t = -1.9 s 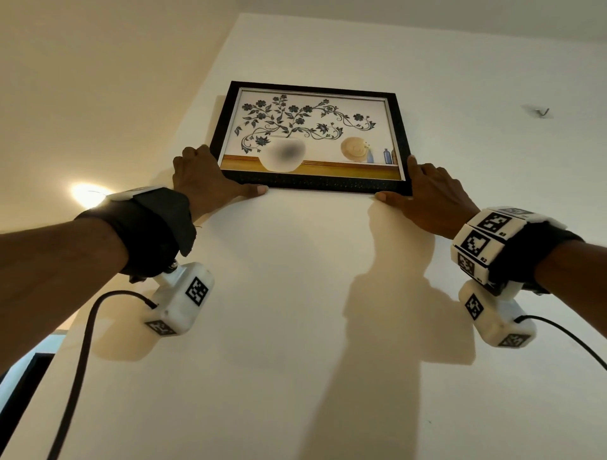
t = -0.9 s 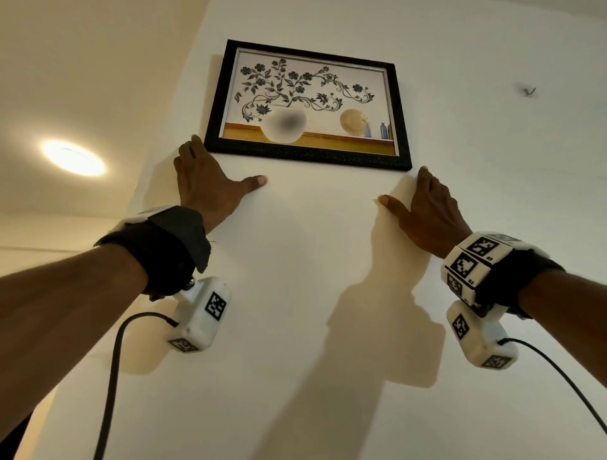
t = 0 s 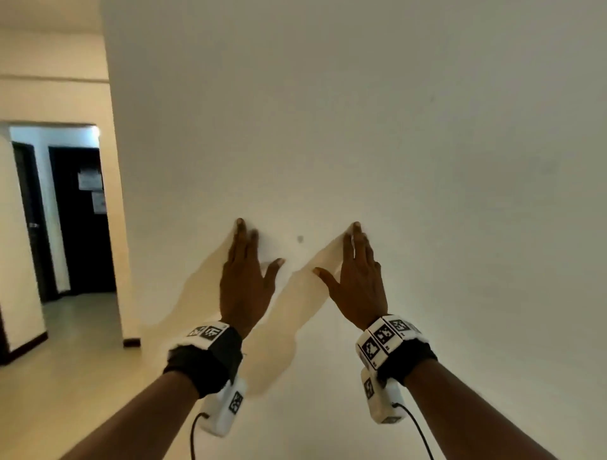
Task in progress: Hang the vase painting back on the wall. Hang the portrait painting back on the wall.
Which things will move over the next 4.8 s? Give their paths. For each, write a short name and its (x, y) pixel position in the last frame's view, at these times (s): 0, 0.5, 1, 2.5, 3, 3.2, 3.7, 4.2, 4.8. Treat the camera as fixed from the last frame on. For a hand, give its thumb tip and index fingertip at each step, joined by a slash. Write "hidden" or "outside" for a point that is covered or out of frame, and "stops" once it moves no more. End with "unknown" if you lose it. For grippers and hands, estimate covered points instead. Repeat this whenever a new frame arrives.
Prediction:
left hand: (277, 254)/(253, 225) outside unknown
right hand: (317, 261)/(351, 226) outside unknown

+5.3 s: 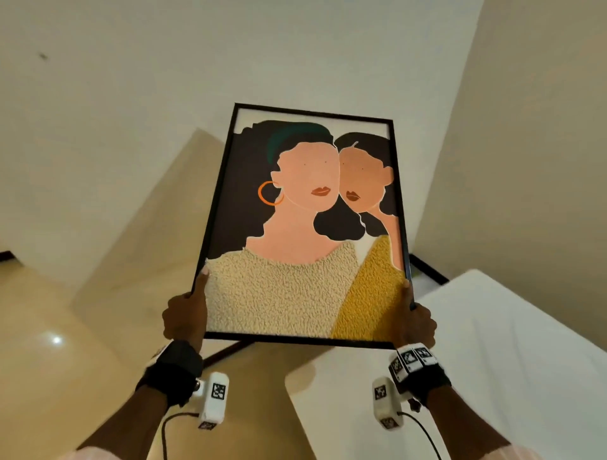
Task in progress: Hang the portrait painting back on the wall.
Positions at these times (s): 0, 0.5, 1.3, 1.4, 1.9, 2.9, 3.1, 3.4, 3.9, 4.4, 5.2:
black-framed portrait painting of two women: (305, 218) (230, 11) outside outside outside outside outside outside outside outside outside
left hand: (204, 272)/(202, 315) (159, 98)/(168, 132) outside outside outside outside outside outside outside outside outside
right hand: (410, 284)/(402, 319) (351, 122)/(345, 154) outside outside outside outside outside outside outside outside outside

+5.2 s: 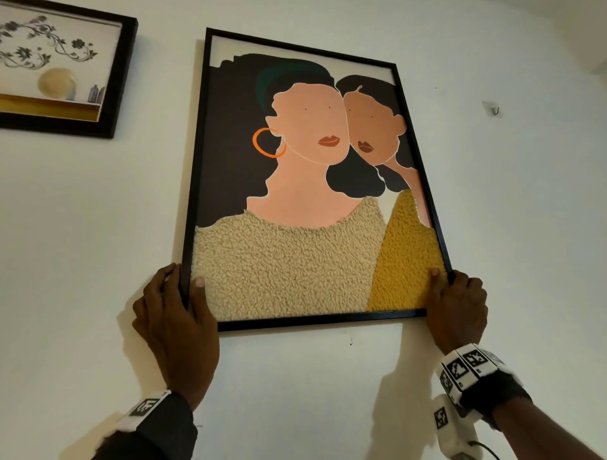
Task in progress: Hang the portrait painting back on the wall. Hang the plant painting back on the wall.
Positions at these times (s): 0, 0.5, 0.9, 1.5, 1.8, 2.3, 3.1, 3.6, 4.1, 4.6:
black-framed portrait painting of two women: (307, 175) (307, 179) (306, 179) (300, 188) (283, 198) stops
left hand: (197, 283)/(182, 270) (202, 285)/(179, 276) (201, 286)/(180, 279) (177, 318)/(157, 309) (234, 399)/(244, 392) unknown
right hand: (438, 272)/(451, 281) (438, 273)/(451, 280) (439, 277)/(453, 289) (461, 303)/(480, 314) (476, 354)/(491, 366) unknown

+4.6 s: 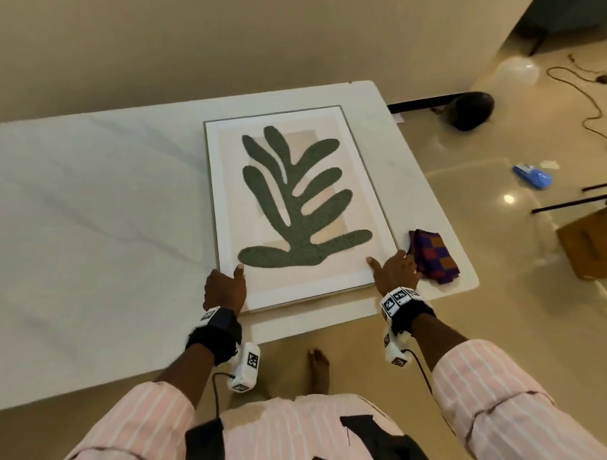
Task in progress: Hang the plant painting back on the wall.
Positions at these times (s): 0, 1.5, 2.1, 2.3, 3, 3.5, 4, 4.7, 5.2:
green plant painting: (294, 201) (256, 228) (26, 270) outside outside outside outside hidden hidden
left hand: (239, 264)/(217, 275) (166, 317)/(180, 351) outside outside outside unknown
right hand: (369, 256)/(400, 259) (362, 244)/(372, 271) (173, 250)/(208, 274) (80, 254)/(134, 274) outside outside outside unknown

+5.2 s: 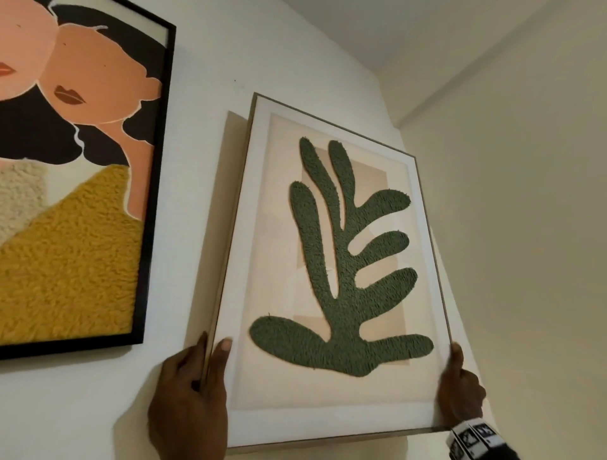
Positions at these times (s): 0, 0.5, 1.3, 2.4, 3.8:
green plant painting: (340, 258) (323, 233) (315, 229) stops
left hand: (234, 347)/(214, 345) (242, 306)/(219, 315) (235, 308)/(208, 305) (270, 316)/(204, 303) (260, 336)/(194, 327)
right hand: (458, 349)/(452, 381) (419, 293)/(409, 319) (405, 293)/(397, 315) (391, 310)/(402, 314) (392, 315)/(405, 318)

